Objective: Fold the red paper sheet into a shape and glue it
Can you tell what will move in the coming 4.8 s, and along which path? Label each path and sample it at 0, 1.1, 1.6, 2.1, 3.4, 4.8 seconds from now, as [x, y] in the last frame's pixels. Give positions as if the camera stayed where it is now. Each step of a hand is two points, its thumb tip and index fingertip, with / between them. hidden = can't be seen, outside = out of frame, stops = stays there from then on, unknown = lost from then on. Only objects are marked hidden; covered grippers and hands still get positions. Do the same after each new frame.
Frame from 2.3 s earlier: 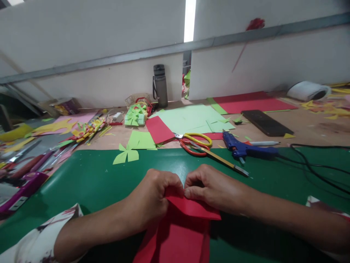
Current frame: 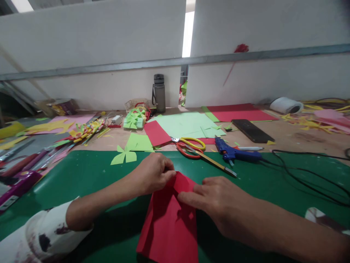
creased red paper sheet: [171, 221] [183, 223] [183, 225] [192, 234] [192, 224] [185, 211]
left hand: [172, 174]/[168, 183] [175, 177]/[175, 186] [177, 182]/[174, 190] [175, 188]/[170, 195] [172, 188]/[176, 195] unknown
right hand: [204, 201]/[189, 205] [213, 202]/[203, 209] [211, 194]/[210, 204] [202, 194]/[205, 201] [204, 184]/[200, 192] [190, 176]/[184, 178]

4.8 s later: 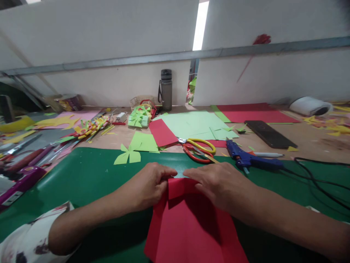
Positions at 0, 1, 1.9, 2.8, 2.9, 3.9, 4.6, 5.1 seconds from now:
creased red paper sheet: [192, 225] [192, 228] [193, 230] [191, 234] [189, 234] [191, 235] [191, 227] [193, 231]
right hand: [199, 183]/[192, 186] [195, 188]/[178, 184] [199, 181]/[192, 184] [194, 188]/[194, 195] [192, 188]/[193, 195] [193, 187]/[192, 198] [186, 181]/[182, 185] [190, 191]/[184, 196]

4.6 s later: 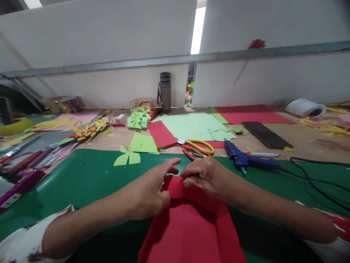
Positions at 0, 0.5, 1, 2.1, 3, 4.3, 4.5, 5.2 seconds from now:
creased red paper sheet: [190, 226] [192, 230] [194, 232] [188, 233] [191, 235] [179, 232] [180, 232] [181, 229]
left hand: [172, 198]/[183, 163] [164, 191]/[174, 205] [162, 193]/[168, 206] [163, 191]/[170, 203] [166, 190]/[172, 198] [165, 185]/[170, 191] [164, 184]/[169, 189] [165, 186]/[173, 197]
right hand: [185, 181]/[181, 185] [189, 191]/[183, 196] [185, 189]/[184, 194] [186, 187]/[188, 194] [183, 186]/[187, 196] [188, 186]/[186, 191] [188, 185]/[183, 188] [194, 188]/[189, 193]

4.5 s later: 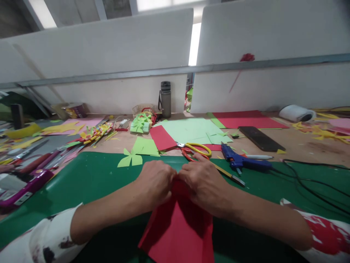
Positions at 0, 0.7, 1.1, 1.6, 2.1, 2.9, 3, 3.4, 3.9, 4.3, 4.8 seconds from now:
creased red paper sheet: [179, 225] [181, 222] [180, 219] [191, 221] [192, 220] [185, 225] [189, 225] [185, 223] [185, 220] [191, 219] [188, 203]
left hand: [165, 182]/[170, 187] [166, 183]/[173, 194] [170, 175]/[174, 181] [166, 180]/[172, 186] [165, 180]/[168, 186] [169, 180]/[169, 190] [173, 180]/[172, 189] [175, 181]/[172, 189] [168, 182]/[171, 188] [166, 183]/[168, 190] unknown
right hand: [187, 183]/[182, 186] [192, 185]/[188, 190] [191, 181]/[191, 188] [188, 178]/[188, 186] [189, 178]/[190, 187] [193, 179]/[196, 190] [193, 178]/[196, 189] [193, 180]/[191, 188] [195, 178]/[198, 187] [202, 180]/[199, 186] [192, 158]/[184, 159]

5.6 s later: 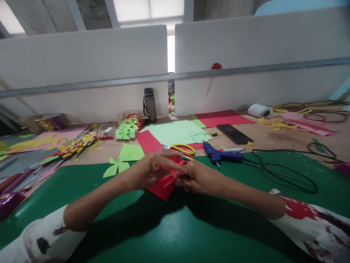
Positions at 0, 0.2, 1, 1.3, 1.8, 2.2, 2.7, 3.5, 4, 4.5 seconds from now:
creased red paper sheet: [167, 179] [166, 172] [165, 172] [164, 173] [165, 175] [166, 173] [166, 174] [168, 175] [168, 173] [165, 177]
left hand: [172, 171]/[180, 175] [162, 168]/[164, 165] [158, 199]/[163, 201] [159, 199]/[163, 201] [160, 199]/[160, 206] [158, 197]/[158, 204] [157, 199]/[158, 207] [168, 188]/[163, 184] [162, 177]/[160, 177] [154, 185]/[159, 192]
right hand: [180, 184]/[184, 191] [178, 182]/[185, 188] [178, 184]/[175, 190] [178, 185]/[178, 192] [177, 188]/[178, 194] [185, 188]/[181, 198] [184, 189]/[182, 198] [177, 183]/[193, 182] [180, 178]/[188, 182] [174, 183]/[178, 188]

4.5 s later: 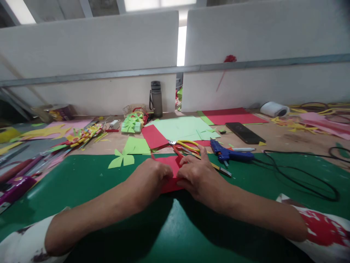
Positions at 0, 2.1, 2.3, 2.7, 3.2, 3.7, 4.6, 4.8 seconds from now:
creased red paper sheet: [171, 172] [159, 170] [160, 170] [164, 172] [165, 172] [165, 172] [162, 171] [159, 169]
left hand: [160, 180]/[164, 187] [160, 199]/[158, 204] stops
right hand: [180, 179]/[184, 185] [183, 179]/[177, 188] [185, 182]/[180, 191] [184, 182]/[181, 190] [180, 188]/[179, 190] [182, 182]/[183, 190] [181, 192]/[186, 195] [174, 194]/[181, 192]

